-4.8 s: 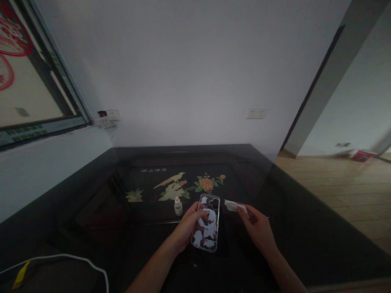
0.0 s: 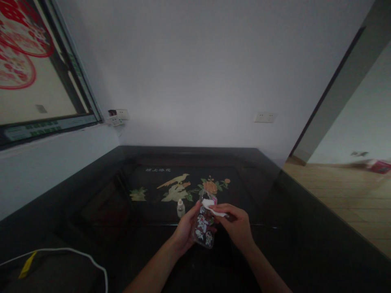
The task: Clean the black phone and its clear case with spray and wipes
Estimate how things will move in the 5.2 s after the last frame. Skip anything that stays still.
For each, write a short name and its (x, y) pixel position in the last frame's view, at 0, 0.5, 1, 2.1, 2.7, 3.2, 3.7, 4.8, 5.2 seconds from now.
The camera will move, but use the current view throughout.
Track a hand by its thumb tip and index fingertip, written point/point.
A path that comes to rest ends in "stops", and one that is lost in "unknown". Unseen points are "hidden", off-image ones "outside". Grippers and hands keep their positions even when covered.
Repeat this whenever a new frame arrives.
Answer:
clear patterned phone case: (205, 221) (203, 224) (205, 230) (200, 231) (195, 251) stops
black phone: hidden hidden (223, 234) (223, 234) (223, 234) (223, 234) (229, 232) (210, 226) (210, 224)
folded white wipe: (213, 208) (218, 238) (235, 198) (228, 202) (229, 200) (233, 197) (234, 197) (232, 197) (230, 197)
left hand: (200, 202)/(214, 207) (204, 206)/(211, 207) (211, 226)/(200, 203) (206, 225)/(192, 208) (209, 223)/(191, 205) (233, 227)/(213, 215) (231, 227)/(215, 216) (218, 205)/(215, 207) (206, 198)/(218, 203)
right hand: (214, 215)/(213, 214) (217, 231)/(220, 226) (236, 195)/(237, 193) (230, 199)/(230, 196) (230, 197)/(231, 195) (233, 195)/(234, 193) (235, 194)/(236, 193) (233, 194)/(235, 194) (230, 197)/(228, 193)

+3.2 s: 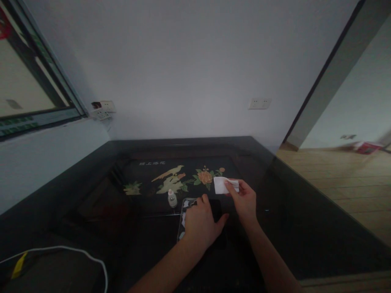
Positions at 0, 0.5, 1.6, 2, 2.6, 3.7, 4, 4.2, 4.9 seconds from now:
black phone: (216, 216) (220, 218) (200, 215) (200, 213) (195, 207) (196, 208) (195, 211) (191, 210) (197, 213)
folded white wipe: (225, 185) (227, 184) (225, 185) (222, 185) (202, 211) (206, 226) (219, 199) (224, 185) (226, 187)
left hand: (226, 213)/(207, 203) (224, 213)/(209, 204) (210, 194)/(209, 195) (199, 187)/(211, 192) (193, 183)/(209, 189) (192, 182)/(209, 190) (203, 188)/(207, 191) (207, 192)/(207, 195) (195, 185)/(213, 195)
right hand: (225, 183)/(227, 181) (228, 182)/(228, 181) (226, 182)/(228, 182) (222, 185)/(221, 182) (206, 217)/(197, 214) (201, 228)/(197, 227) (218, 191)/(217, 192) (225, 183)/(225, 182) (225, 184)/(230, 181)

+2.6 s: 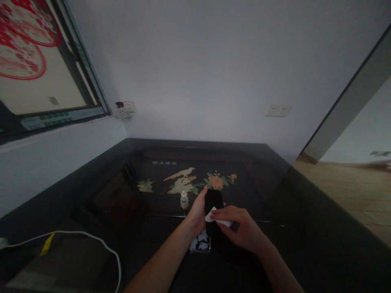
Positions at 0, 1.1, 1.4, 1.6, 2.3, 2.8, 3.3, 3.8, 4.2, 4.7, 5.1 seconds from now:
black phone: (214, 212) (215, 214) (215, 217) (212, 215) (217, 219) (216, 220) (215, 217) (213, 214) (215, 218) (211, 213) (212, 213)
folded white wipe: (216, 217) (220, 233) (235, 207) (239, 193) (241, 195) (228, 194) (221, 210) (228, 242) (234, 195) (219, 224) (222, 256)
left hand: (207, 187)/(223, 195) (206, 186)/(223, 197) (218, 194)/(221, 197) (222, 198)/(221, 201) (210, 189)/(228, 202) (209, 191)/(227, 203) unknown
right hand: (220, 224)/(211, 220) (215, 235)/(211, 233) (234, 199)/(232, 199) (241, 191)/(240, 190) (241, 192)/(246, 189) (226, 206)/(226, 190) (223, 216)/(216, 210) (231, 258)/(223, 245) (235, 195)/(230, 190) (219, 231)/(212, 226) (220, 258)/(215, 257)

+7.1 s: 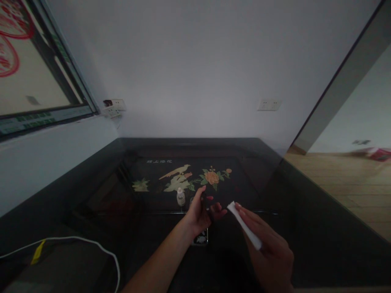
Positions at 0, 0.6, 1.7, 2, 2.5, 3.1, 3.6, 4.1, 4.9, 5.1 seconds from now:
black phone: (208, 212) (208, 207) (207, 209) (208, 213) (208, 213) (210, 213) (215, 217) (212, 215) (225, 203) (226, 202)
folded white wipe: (244, 225) (212, 229) (215, 232) (220, 249) (242, 220) (243, 214) (251, 217) stops
left hand: (204, 187)/(211, 197) (201, 186)/(209, 198) (203, 185)/(209, 195) (202, 186)/(208, 194) (204, 186)/(209, 194) (205, 186)/(210, 194) (210, 187)/(211, 195) (214, 191)/(210, 195) (205, 196)/(201, 207) (193, 204)/(190, 213)
right hand: (243, 230)/(239, 215) (226, 235)/(209, 223) (231, 237)/(215, 226) (239, 251)/(215, 239) (258, 230)/(241, 212) (252, 226)/(244, 210) (221, 216)/(223, 230) (209, 211)/(212, 221) (225, 196)/(220, 196) (226, 195)/(222, 195)

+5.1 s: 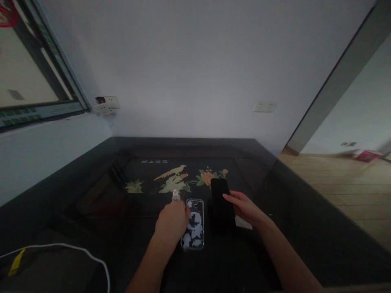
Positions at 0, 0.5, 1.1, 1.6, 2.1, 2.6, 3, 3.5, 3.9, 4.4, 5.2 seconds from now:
clear patterned phone case: (194, 224) (195, 224) (213, 219) (206, 209) (212, 210) (212, 208) (213, 208) (214, 209) (213, 212) (213, 226) (218, 204)
black phone: (222, 203) (223, 204) (220, 202) (217, 206) (212, 209) (213, 206) (213, 206) (214, 207) (212, 211) (214, 225) (217, 203)
left hand: (189, 206)/(185, 215) (188, 214)/(188, 219) (213, 204)/(205, 202) (208, 198)/(205, 200) (206, 198)/(203, 202) (205, 197)/(203, 200) (206, 196)/(204, 200) (208, 195)/(204, 202) (206, 193)/(205, 199) (210, 194)/(210, 198) (216, 207)/(214, 214)
right hand: (222, 197)/(218, 197) (222, 197)/(218, 196) (221, 199)/(216, 199) (218, 203)/(213, 203) (218, 205)/(212, 206) (218, 200)/(218, 201) (219, 199)/(222, 201) (218, 200)/(216, 208) (217, 205)/(214, 213) (217, 216)/(217, 224) (220, 198)/(217, 201)

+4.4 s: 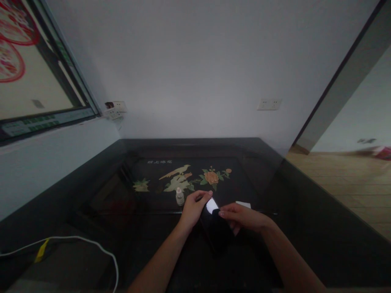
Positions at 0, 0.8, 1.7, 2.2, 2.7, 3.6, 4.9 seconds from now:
clear patterned phone case: (215, 222) (220, 202) (217, 199) (217, 199) (216, 201) (214, 216) (214, 217)
black phone: (216, 221) (220, 201) (217, 198) (217, 198) (216, 200) (214, 215) (214, 217)
left hand: (212, 192)/(212, 196) (218, 204)/(216, 211) (216, 210)/(210, 209) (215, 203)/(209, 207) (213, 206)/(208, 209) (210, 202)/(207, 193) (211, 202)/(207, 195)
right hand: (219, 213)/(219, 221) (223, 196)/(219, 199) (221, 203)/(217, 200) (223, 215)/(217, 199) (221, 207)/(216, 201) (217, 205)/(216, 193) (222, 204)/(216, 193)

